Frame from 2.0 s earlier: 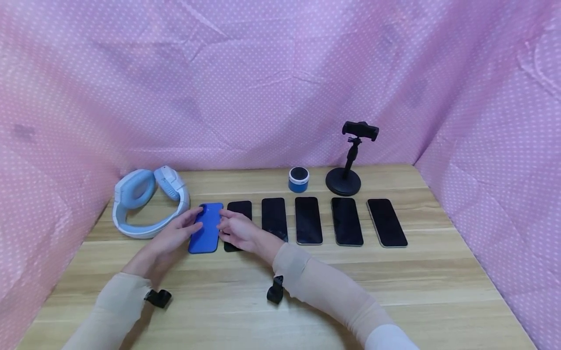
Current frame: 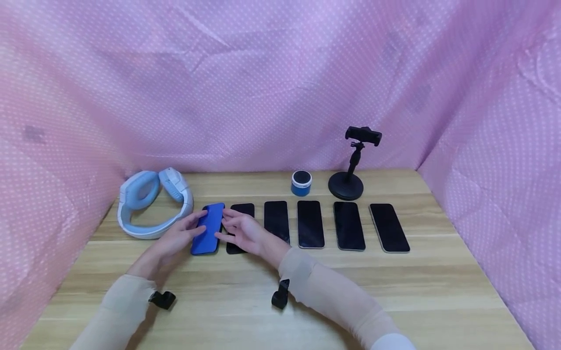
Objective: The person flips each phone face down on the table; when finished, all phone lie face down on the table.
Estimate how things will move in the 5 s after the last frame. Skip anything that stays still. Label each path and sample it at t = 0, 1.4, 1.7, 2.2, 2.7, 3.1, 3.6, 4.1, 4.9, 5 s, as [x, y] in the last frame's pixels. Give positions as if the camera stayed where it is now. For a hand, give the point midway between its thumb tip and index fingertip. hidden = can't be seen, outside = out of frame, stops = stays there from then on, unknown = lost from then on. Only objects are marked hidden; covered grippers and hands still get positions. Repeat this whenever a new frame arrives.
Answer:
left hand: [202, 219] [203, 217] [203, 215] [204, 215] [206, 214] [206, 213] [205, 213] [202, 212] [191, 221] [191, 223]

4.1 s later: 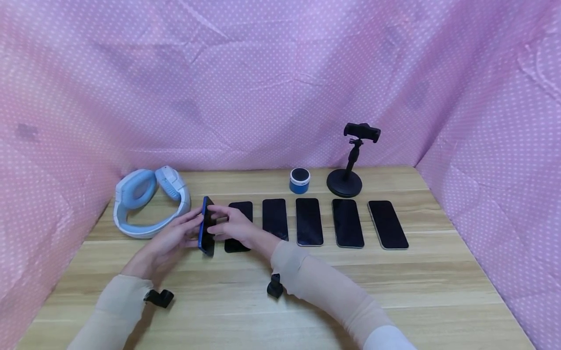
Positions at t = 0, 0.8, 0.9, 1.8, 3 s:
left hand: [199, 211] [189, 220] [188, 222] [185, 229] [185, 232]
right hand: [201, 220] [201, 229] [201, 230] stops

